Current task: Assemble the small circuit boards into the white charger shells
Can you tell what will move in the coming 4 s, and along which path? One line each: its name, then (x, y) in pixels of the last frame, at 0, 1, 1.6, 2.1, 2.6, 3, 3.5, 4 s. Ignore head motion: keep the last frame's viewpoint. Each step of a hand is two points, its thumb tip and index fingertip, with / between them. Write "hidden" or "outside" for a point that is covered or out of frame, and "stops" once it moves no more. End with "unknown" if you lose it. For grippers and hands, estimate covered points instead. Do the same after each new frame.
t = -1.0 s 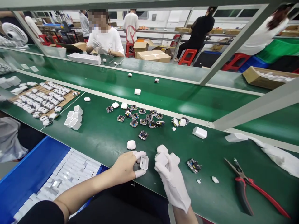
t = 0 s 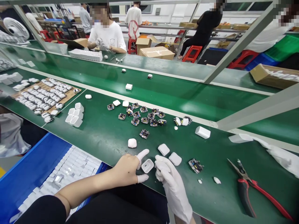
white charger shell: (147, 166) (146, 168) (147, 167) (148, 167) (147, 166) (148, 170) (147, 173) (145, 187)
circuit board with white pad: (159, 168) (148, 167) (149, 166) (150, 167) (148, 167) (153, 168) hidden hidden
left hand: (145, 175)/(146, 154) (146, 177)/(145, 163) (148, 176)/(145, 162) (148, 176)/(145, 162) (147, 175)/(145, 162) (151, 172)/(150, 162) (150, 185)/(146, 170) (146, 212)/(141, 185)
right hand: (159, 165)/(157, 157) (148, 172)/(146, 154) (149, 171)/(149, 156) (150, 170)/(150, 157) (146, 171)/(147, 156) (147, 170)/(147, 155) (146, 182)/(149, 167) (147, 191)/(147, 198)

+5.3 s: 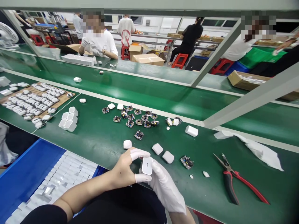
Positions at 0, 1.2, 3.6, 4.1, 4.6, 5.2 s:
white charger shell: (147, 166) (161, 113) (131, 89) stops
white charger shell: (70, 126) (70, 126) (88, 130) (96, 133) (112, 147) (141, 171)
white charger shell: (63, 124) (63, 124) (85, 127) (92, 130) (92, 131) (93, 132)
left hand: (150, 178)/(149, 157) (129, 155)/(131, 142) (91, 133)/(89, 124) (97, 137)/(98, 134) (98, 135)/(98, 127) (143, 175)/(143, 152)
right hand: (152, 160)/(146, 166) (165, 120)/(167, 117) unknown

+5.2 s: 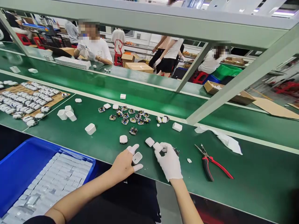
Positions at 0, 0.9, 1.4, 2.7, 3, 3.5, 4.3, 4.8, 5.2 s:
circuit board with white pad: (158, 147) (149, 158) (149, 157) (149, 151) (146, 151) (143, 151) (144, 150) (146, 149) (144, 153)
left hand: (138, 165)/(138, 145) (147, 173)/(146, 156) (149, 178)/(147, 152) (139, 162)/(138, 148) (140, 165)/(141, 154) (141, 166)/(141, 155) (142, 160)/(141, 152) (144, 161)/(142, 152) (138, 159)/(139, 154)
right hand: (158, 151)/(160, 145) (158, 164)/(144, 153) (153, 163)/(143, 162) (150, 157)/(150, 149) (145, 159)/(148, 148) (142, 161)/(142, 148) (140, 157)/(141, 146) (143, 163)/(144, 147) (140, 160)/(142, 160)

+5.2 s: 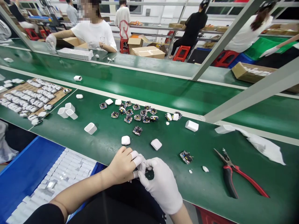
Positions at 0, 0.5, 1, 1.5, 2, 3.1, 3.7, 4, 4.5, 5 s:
white charger shell: (142, 167) (146, 163) (144, 163) (143, 162) (144, 162) (143, 164) (141, 170) (140, 173) (136, 186) (138, 182)
left hand: (141, 165)/(142, 160) (146, 168)/(145, 157) (144, 168)/(146, 156) (144, 168)/(145, 157) (144, 169)/(145, 158) (144, 173)/(144, 159) (142, 172)/(147, 161) (141, 185)/(143, 170) (138, 210)/(140, 185) (140, 199)/(138, 179)
right hand: (143, 167)/(145, 169) (150, 164)/(154, 168) (147, 157)/(149, 154) (144, 157)/(146, 154) (144, 160)/(147, 154) (145, 170)/(145, 155) (140, 163)/(143, 153) (141, 184)/(141, 172) (135, 189)/(140, 198) (138, 185)/(138, 191)

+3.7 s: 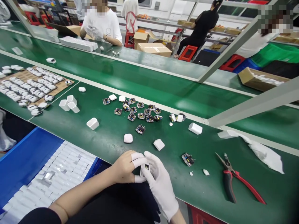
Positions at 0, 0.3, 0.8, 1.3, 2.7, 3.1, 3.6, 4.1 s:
white charger shell: (144, 170) (144, 175) (140, 187) (141, 183) (147, 176) (144, 163) (170, 90) (128, 82)
white charger shell: (93, 124) (93, 124) (93, 124) (93, 124) (93, 124) (93, 124) (91, 120) (112, 134)
left hand: (145, 173)/(150, 162) (144, 186)/(146, 170) (141, 211)/(142, 186) (143, 200)/(140, 179) (146, 177)/(149, 157) (146, 170)/(146, 152) (99, 123)/(95, 113) (113, 139)/(113, 127)
right hand: (143, 164)/(145, 153) (144, 185)/(145, 173) (138, 189)/(143, 200) (140, 186)/(142, 193) (150, 169)/(141, 158) (142, 169)/(141, 155) (161, 94)/(165, 90) (122, 97)/(125, 92)

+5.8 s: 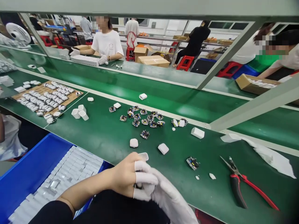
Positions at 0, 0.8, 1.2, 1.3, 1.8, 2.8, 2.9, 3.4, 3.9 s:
white charger shell: (143, 157) (144, 161) stops
circuit board with white pad: hidden (153, 164) (147, 162) (146, 162) (146, 162) (148, 162) (147, 164) stops
left hand: (151, 194)/(159, 185) (143, 168)/(147, 150) (144, 170)/(147, 156) (143, 169)/(147, 157) (143, 169)/(145, 159) (147, 167)/(147, 154) (147, 169)/(146, 157) (145, 173)/(146, 159) (142, 170)/(145, 159)
right hand: (157, 177)/(142, 174) (156, 165)/(154, 156) (145, 167)/(148, 154) (145, 166)/(146, 153) (145, 165)/(144, 153) (145, 165)/(144, 150) (140, 170)/(144, 151) (146, 168)/(150, 154) (143, 164)/(145, 155)

